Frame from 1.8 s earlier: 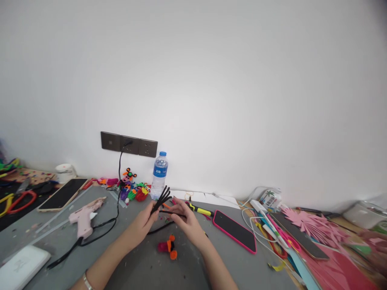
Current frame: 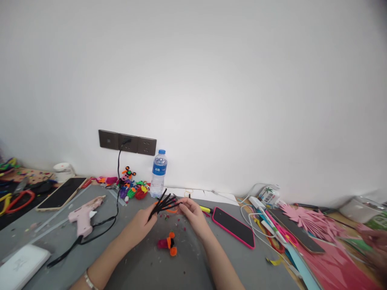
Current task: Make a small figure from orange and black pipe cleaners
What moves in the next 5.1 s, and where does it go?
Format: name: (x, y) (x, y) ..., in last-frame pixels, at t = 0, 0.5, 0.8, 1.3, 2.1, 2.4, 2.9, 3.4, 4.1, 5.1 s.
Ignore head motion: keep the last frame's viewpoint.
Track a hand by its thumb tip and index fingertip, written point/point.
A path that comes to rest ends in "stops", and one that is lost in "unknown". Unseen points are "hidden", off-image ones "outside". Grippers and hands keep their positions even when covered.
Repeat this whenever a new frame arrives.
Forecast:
bunch of black pipe cleaners: (162, 205) (162, 214) (156, 214) (159, 211) (160, 209) (157, 213) (157, 217) (157, 215) (147, 207) (147, 207)
left hand: (159, 212)/(165, 205) (167, 219)/(168, 227) (167, 211)/(163, 226) (168, 217)/(167, 224) (159, 210)/(163, 204) (163, 219)/(169, 214) (163, 222)/(164, 225) (155, 204)/(160, 205) (164, 219)/(165, 215) (163, 213)/(163, 223)
right hand: (180, 203)/(177, 204) (176, 207)/(174, 209) (180, 202)/(179, 209) (176, 207)/(174, 210) (175, 208)/(176, 211) (172, 210)/(172, 211) (175, 208)/(179, 208) (182, 201)/(182, 202) (175, 206)/(175, 206) unknown

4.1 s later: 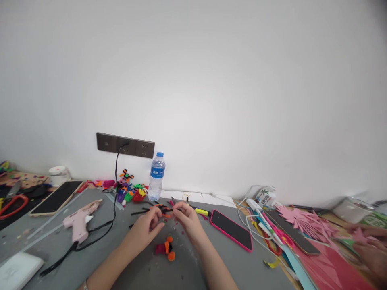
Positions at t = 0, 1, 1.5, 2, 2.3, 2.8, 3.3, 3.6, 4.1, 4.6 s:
single black pipe cleaner: (167, 213) (163, 219) (165, 222) (163, 218) stops
left hand: (163, 223)/(163, 219) (161, 217)/(161, 227) (163, 220)/(163, 230) unknown

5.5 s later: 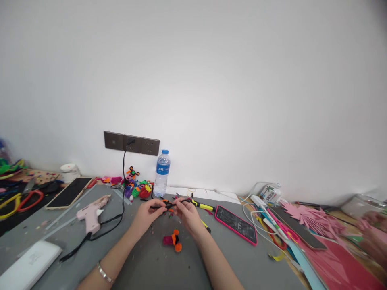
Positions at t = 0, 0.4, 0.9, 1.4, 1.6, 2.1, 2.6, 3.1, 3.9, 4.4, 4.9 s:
single black pipe cleaner: (172, 205) (171, 205) (177, 209) (175, 215) (176, 213) (176, 207) (174, 210) stops
left hand: (166, 207)/(165, 207) (163, 202)/(164, 204) (172, 214)/(171, 218) (174, 219)/(169, 219) (173, 215)/(168, 216) (171, 215)/(170, 209) (170, 215)/(171, 212) (168, 215)/(171, 210) (169, 215)/(168, 215) (168, 207)/(167, 209) (168, 206)/(165, 206)
right hand: (178, 201)/(175, 202) (182, 198)/(177, 202) (180, 202)/(177, 203) (175, 208)/(173, 207) (174, 212)/(171, 209) (173, 207)/(173, 208) (173, 208)/(175, 209) (174, 208)/(177, 211) (174, 209)/(177, 211) (173, 210)/(172, 210) (167, 211)/(169, 210)

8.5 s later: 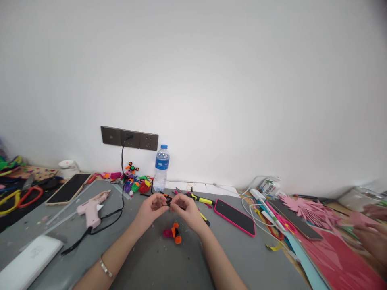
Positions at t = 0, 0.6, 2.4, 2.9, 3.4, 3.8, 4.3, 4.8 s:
single black pipe cleaner: (170, 205) (172, 207) (181, 196) (182, 197) (176, 198) (172, 199) stops
right hand: (170, 205)/(171, 206) (172, 204)/(174, 207) (175, 197)/(176, 197) (175, 197)/(176, 197) unknown

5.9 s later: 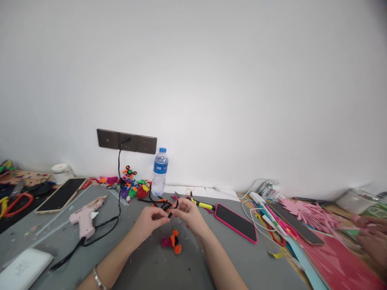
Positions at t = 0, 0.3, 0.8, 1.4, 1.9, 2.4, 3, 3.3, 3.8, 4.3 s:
single black pipe cleaner: (171, 212) (170, 210) (171, 206) (165, 206) (166, 208) (170, 221) (170, 214) (170, 213) (173, 219) (170, 213)
left hand: (171, 219)/(169, 224) (167, 217)/(167, 221) (167, 207)/(170, 210) (164, 205)/(162, 206) (166, 206)/(162, 209) (174, 226)/(166, 228) (174, 219)/(168, 222) (173, 217)/(168, 219) (175, 221)/(174, 224) (169, 216)/(171, 218)
right hand: (170, 211)/(174, 209) (170, 210)/(173, 212) (173, 206)/(174, 211) (169, 212)/(163, 210) (170, 210)/(170, 211) (171, 218)/(173, 218) (176, 211)/(173, 211) stops

